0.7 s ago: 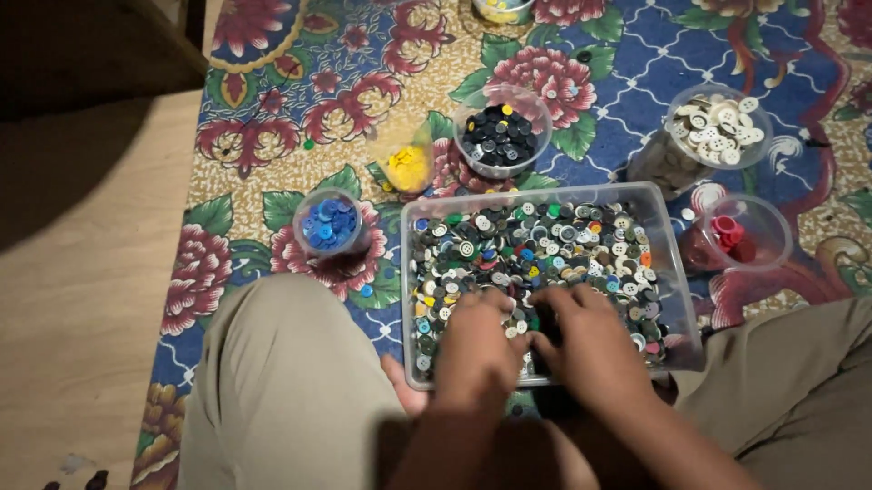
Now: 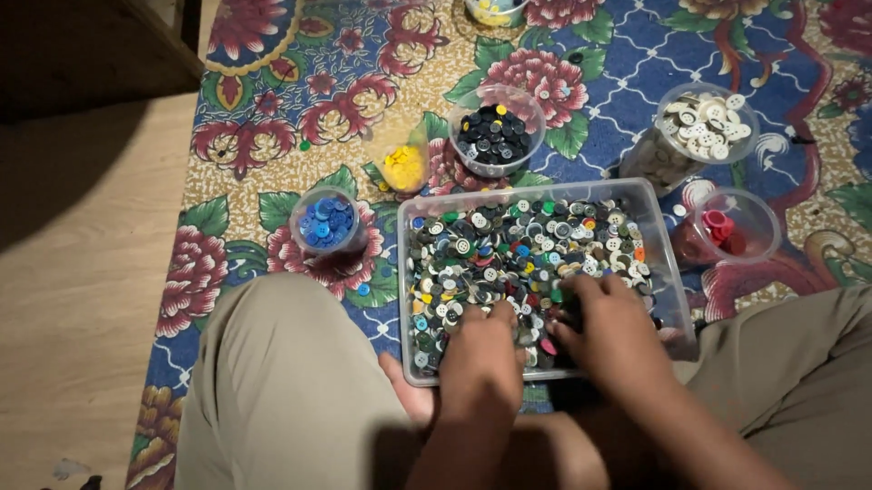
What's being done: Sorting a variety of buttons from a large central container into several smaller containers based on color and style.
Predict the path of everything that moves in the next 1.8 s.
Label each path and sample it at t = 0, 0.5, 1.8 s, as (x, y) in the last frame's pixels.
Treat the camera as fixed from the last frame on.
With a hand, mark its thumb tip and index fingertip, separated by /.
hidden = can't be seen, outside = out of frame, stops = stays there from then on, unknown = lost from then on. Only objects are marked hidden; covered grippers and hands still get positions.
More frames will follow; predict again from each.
left hand: (513, 358)/(509, 327) (489, 312)/(483, 282) (508, 328)/(503, 309)
right hand: (559, 329)/(569, 283) (542, 330)/(547, 302) (557, 299)/(559, 293)

